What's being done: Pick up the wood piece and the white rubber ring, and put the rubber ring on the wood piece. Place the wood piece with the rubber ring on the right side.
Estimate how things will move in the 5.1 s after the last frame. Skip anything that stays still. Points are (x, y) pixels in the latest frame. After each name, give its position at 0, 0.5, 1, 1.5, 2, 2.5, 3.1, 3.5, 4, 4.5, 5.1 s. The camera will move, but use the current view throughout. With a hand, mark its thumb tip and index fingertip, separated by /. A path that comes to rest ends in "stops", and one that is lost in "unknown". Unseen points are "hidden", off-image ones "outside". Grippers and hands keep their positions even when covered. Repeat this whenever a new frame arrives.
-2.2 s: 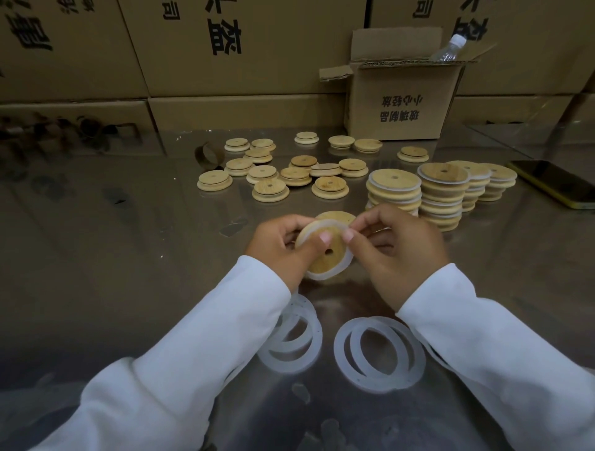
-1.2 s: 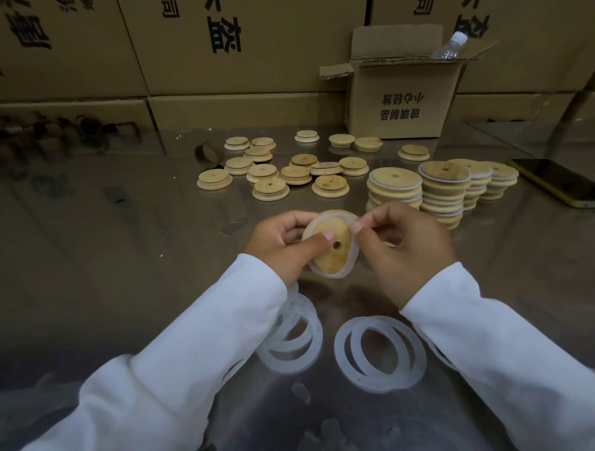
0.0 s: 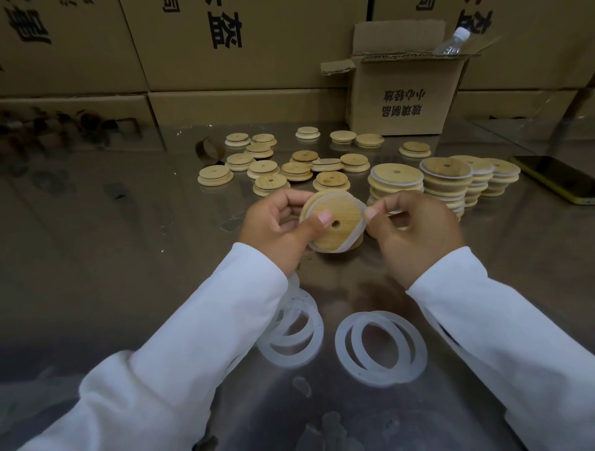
round wooden lid with hole: (332, 221) (325, 217) (337, 231) (330, 225) (328, 221) (333, 221) (332, 224) (326, 227) (325, 227) (329, 235) (318, 209)
white rubber ring: (336, 222) (326, 218) (339, 233) (333, 227) (329, 222) (334, 222) (333, 226) (330, 229) (328, 228) (330, 236) (318, 210)
left hand: (328, 213)/(325, 200) (319, 219)/(314, 200) (327, 225)/(334, 208) (319, 218)/(328, 202) (316, 219)/(323, 203) (327, 219)/(328, 203) (324, 219)/(326, 204) (320, 218)/(323, 202) (311, 216)/(320, 202) (315, 223)/(323, 211) (302, 203)/(308, 191)
right hand: (364, 204)/(365, 211) (346, 214)/(353, 219) (361, 212)/(366, 220) (359, 208)/(360, 213) (350, 211)/(352, 205) (351, 213)/(351, 192) (347, 219)/(354, 210) (348, 226)/(347, 215) (350, 221)/(357, 217) (349, 229)/(360, 224) (384, 214)/(383, 202)

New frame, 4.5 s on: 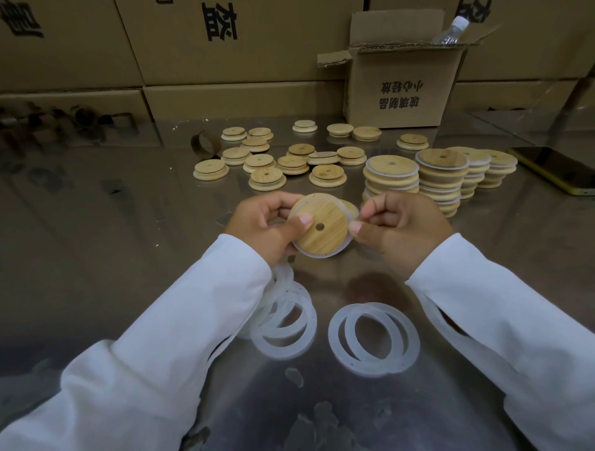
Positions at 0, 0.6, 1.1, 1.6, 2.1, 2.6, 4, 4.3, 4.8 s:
round wooden lid with hole: (319, 225) (309, 200) (344, 196) stops
white rubber ring: (321, 226) (309, 201) (344, 197) stops
round wooden lid with hole: (267, 179) (267, 179) (267, 179) (272, 176) (335, 160) (334, 228) (338, 238) (339, 235) (337, 224)
white rubber ring: (365, 339) (365, 339) (365, 339) (365, 339) (365, 339) (365, 339) (343, 235) (341, 230) (338, 222)
left hand: (309, 216)/(317, 203) (297, 196)/(302, 183) (332, 187)/(319, 184) (279, 178)/(258, 165) (343, 189)/(323, 127) (317, 207)/(321, 213) (336, 219)/(344, 218) (326, 212)/(342, 212) (325, 204)/(336, 201)
right hand: (343, 221)/(354, 215) (379, 206)/(377, 193) (376, 210)/(376, 196) (355, 214)/(358, 205) (384, 157)/(367, 181) (343, 211)/(342, 207) (356, 210)/(358, 214) (354, 207)/(358, 209) (356, 200)/(359, 202)

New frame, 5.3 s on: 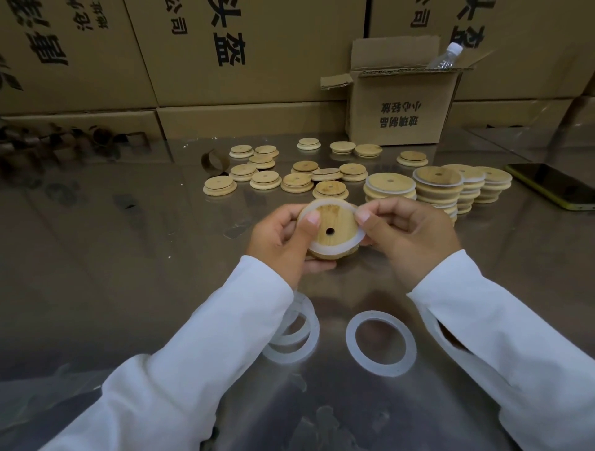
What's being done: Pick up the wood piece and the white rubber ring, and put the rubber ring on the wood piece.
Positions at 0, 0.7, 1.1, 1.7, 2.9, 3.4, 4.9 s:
round wooden lid with hole: (330, 230) (326, 247) (327, 236) (330, 249) (325, 252) (324, 247) (319, 241)
white rubber ring: (332, 227) (329, 250) (330, 239) (330, 249) (327, 253) (326, 249) (323, 242)
left hand: (316, 211)/(326, 209) (336, 241)/(335, 228) (328, 231)/(328, 221) (335, 246)/(330, 231) (333, 243)/(329, 234) (331, 238)/(328, 231) (325, 226)/(319, 226)
right hand: (354, 211)/(354, 209) (344, 226)/(347, 231) (350, 213)/(352, 220) (344, 224)/(347, 228) (338, 231)/(337, 235) (343, 225)/(346, 229) (344, 219)/(349, 228)

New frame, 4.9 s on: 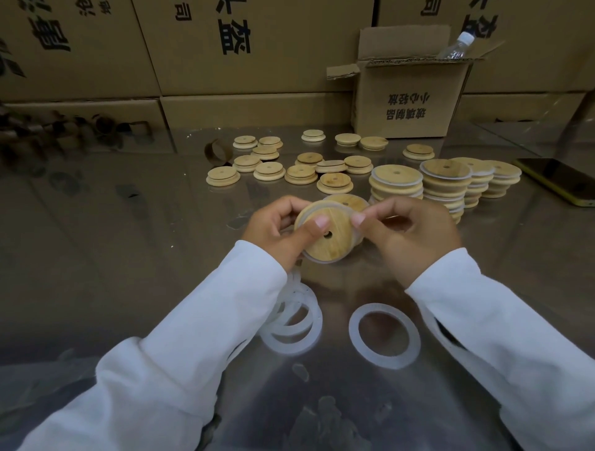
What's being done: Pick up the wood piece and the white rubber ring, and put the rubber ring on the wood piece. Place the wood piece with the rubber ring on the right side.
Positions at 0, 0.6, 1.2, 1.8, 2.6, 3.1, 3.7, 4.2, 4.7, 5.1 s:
round wooden lid with hole: (324, 232) (322, 231) (325, 235) (347, 187) (352, 194) stops
white rubber ring: (328, 232) (323, 231) (327, 235) (346, 189) (350, 195) stops
round wooden lid with hole: (223, 176) (223, 176) (223, 176) (223, 176) (229, 170) (263, 142) (358, 231) (322, 230) stops
white rubber ring: (385, 336) (385, 336) (385, 336) (385, 336) (385, 336) (385, 336) (385, 336) (385, 336) (373, 322) (372, 321)
left hand: (330, 217)/(324, 217) (321, 216)/(321, 212) (323, 219)/(323, 219) (340, 166)/(329, 172) (240, 172)/(224, 158) (274, 152)/(257, 124) (354, 218)/(333, 191) (316, 212)/(315, 228) (315, 210)/(324, 224) (315, 207)/(323, 221)
right hand: (350, 210)/(355, 219) (349, 218)/(349, 221) (350, 222)/(352, 223) (353, 236)/(358, 229) (331, 258)/(332, 246) (343, 235)/(342, 233) (355, 214)/(355, 210) (357, 296)/(364, 294) (353, 300)/(360, 297) (351, 293)/(356, 293)

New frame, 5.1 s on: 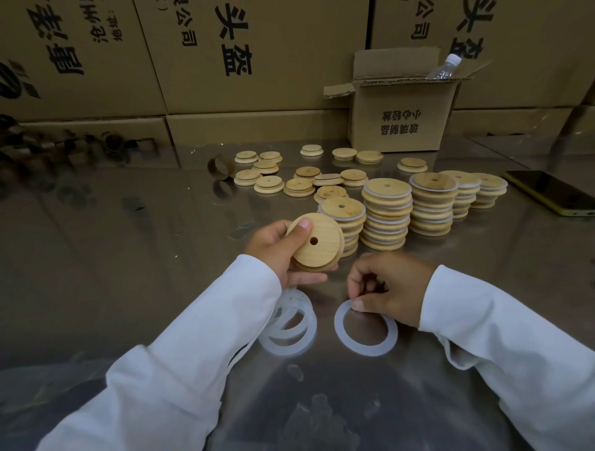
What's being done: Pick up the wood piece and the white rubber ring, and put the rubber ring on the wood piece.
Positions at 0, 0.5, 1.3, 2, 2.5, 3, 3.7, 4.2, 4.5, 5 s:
round wooden lid with hole: (314, 242) (323, 248) (331, 247) (329, 238) (326, 233) (319, 221) (325, 224) (323, 251) (321, 246) (320, 255)
white rubber ring: (365, 326) (340, 250) (332, 240) (332, 234) (332, 227) (324, 219) (332, 222) (331, 251) (332, 247) (326, 255)
left hand: (309, 218)/(317, 231) (325, 218)/(332, 227) (323, 223)/(337, 221) (319, 218)/(332, 214) (320, 215)/(331, 208) (305, 204)/(322, 200) (324, 220)/(326, 213) (336, 237)/(341, 234) (332, 230)/(336, 228) (330, 234)/(332, 231)
right hand: (344, 299)/(348, 298) (349, 232)/(353, 218) (348, 225)/(351, 229) (349, 219)/(355, 227) (355, 213)/(353, 221) (346, 213)/(349, 218) (354, 217)/(353, 221) (345, 225)/(346, 230) (346, 221)/(347, 224) (339, 232)/(341, 237)

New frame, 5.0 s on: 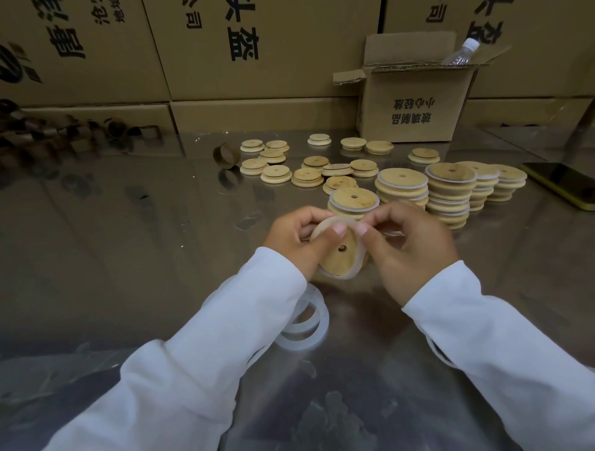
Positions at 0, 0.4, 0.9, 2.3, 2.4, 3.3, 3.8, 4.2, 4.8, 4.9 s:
round wooden lid with hole: (338, 247) (339, 239) (335, 237) (340, 225) (338, 225) (331, 217) (328, 217) (331, 221) (332, 220) (329, 211)
white rubber ring: (338, 247) (342, 240) (336, 237) (344, 226) (342, 226) (332, 217) (330, 218) (333, 223) (333, 221) (329, 212)
left hand: (344, 226)/(346, 222) (344, 222)/(346, 216) (336, 222)/(333, 217) (336, 213)/(329, 207) (331, 213)/(326, 207) (325, 205)/(316, 200) (316, 206)/(316, 201) (319, 210)/(321, 207) (320, 209)/(319, 205) (316, 201)/(315, 197)
right hand: (353, 223)/(357, 228) (362, 213)/(364, 219) (356, 216)/(360, 218) (366, 208)/(368, 219) (366, 209)/(365, 220) (358, 218)/(359, 233) (359, 220)/(357, 243) (361, 217)/(360, 237) (358, 220)/(357, 231) (364, 215)/(363, 226)

